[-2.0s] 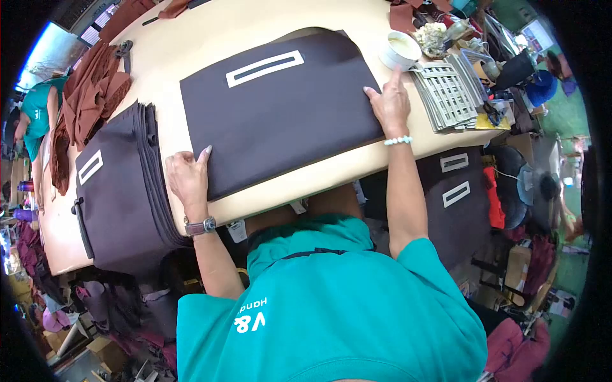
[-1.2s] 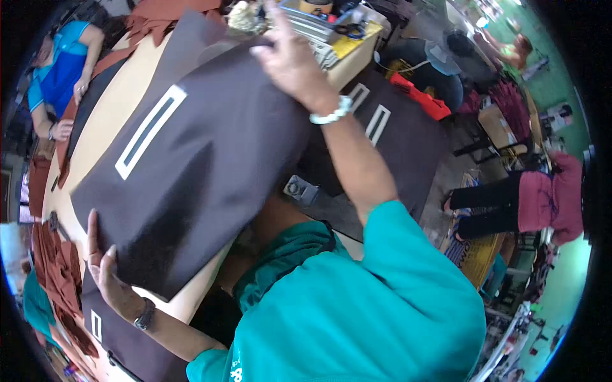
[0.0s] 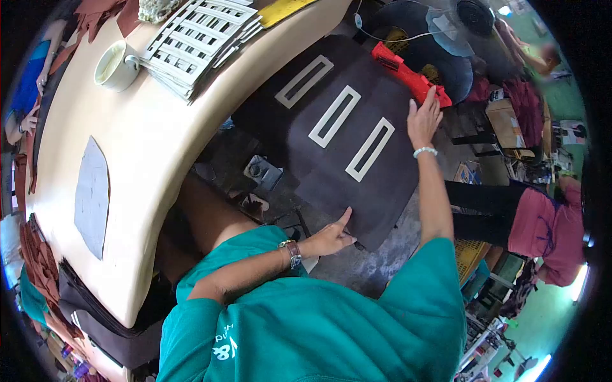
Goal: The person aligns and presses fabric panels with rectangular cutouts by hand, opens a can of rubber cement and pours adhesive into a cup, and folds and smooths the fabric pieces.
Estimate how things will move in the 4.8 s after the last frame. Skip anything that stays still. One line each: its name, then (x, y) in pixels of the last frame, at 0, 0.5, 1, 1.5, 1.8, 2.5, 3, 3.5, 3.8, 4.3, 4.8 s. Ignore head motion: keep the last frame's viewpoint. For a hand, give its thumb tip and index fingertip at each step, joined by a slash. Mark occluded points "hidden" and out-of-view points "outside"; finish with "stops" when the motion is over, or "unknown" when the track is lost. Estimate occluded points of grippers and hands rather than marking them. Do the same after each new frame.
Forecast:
dark fabric panel with white rectangular cutout: (371, 172) (356, 176) (350, 176) (351, 172) (362, 173) (379, 173) (382, 175) (390, 169) (386, 172) (347, 186) (347, 186)
left hand: (353, 240)/(345, 206) (262, 222)/(262, 196) (308, 184)/(286, 159) (298, 156)/(290, 155) (316, 158)/(312, 157) (330, 180)/(307, 168) (329, 184)/(325, 180) (338, 178)/(328, 176) (328, 179)/(318, 175) (256, 221)/(250, 202) (77, 305)/(78, 306)
right hand: (413, 102)/(433, 87) (376, 83)/(410, 71) (395, 116)/(418, 106) (372, 103)/(384, 76) (406, 106)/(423, 84) (421, 117)/(440, 103) (435, 137)/(451, 142) (444, 138)/(457, 149) (439, 141)/(459, 144) (285, 103)/(329, 65) (109, 238)/(83, 213)

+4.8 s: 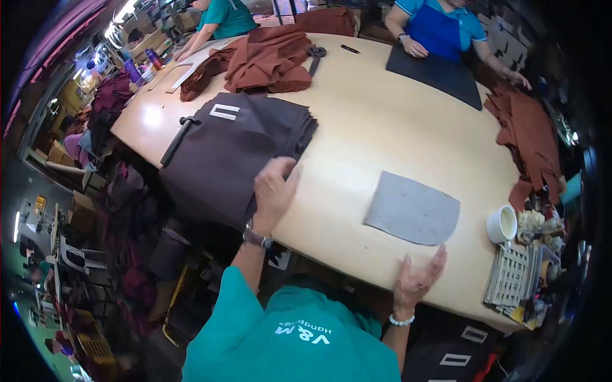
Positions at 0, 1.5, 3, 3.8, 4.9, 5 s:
dark fabric panel with white rectangular cutout: (229, 158) (368, 225) (402, 242) (397, 236) (394, 239) (393, 239)
left hand: (303, 170)/(295, 166) (335, 160)/(324, 152) (360, 221)/(348, 202) stops
right hand: (409, 258)/(443, 245) (434, 255)/(463, 252) (513, 235)/(516, 225) (442, 243)/(442, 219) (442, 240)/(443, 212) (441, 240)/(442, 212)

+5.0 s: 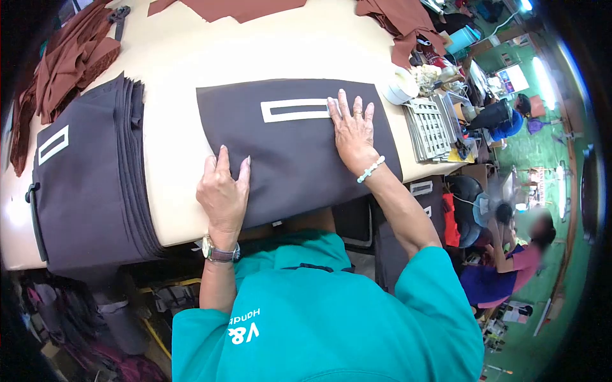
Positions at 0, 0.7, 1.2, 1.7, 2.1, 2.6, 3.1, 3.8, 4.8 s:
dark fabric panel with white rectangular cutout: (295, 153) (293, 153) (300, 159) (322, 159) (326, 156) (292, 27) (290, 25) (283, 120) (267, 104)
left hand: (245, 161)/(223, 147) (239, 161)/(225, 149) (234, 168)/(212, 143) (240, 222)/(233, 197) (223, 188)/(215, 155) outside (176, 95)/(173, 61) (199, 112)/(196, 95) (182, 70)/(179, 62)
right hand: (345, 126)/(332, 98) (283, 130)/(268, 101) (359, 127)/(362, 90) (404, 179)/(433, 170) (419, 148)/(430, 134) outside (399, 65)/(413, 48) (361, 87)/(381, 65) (340, 51)/(364, 38)

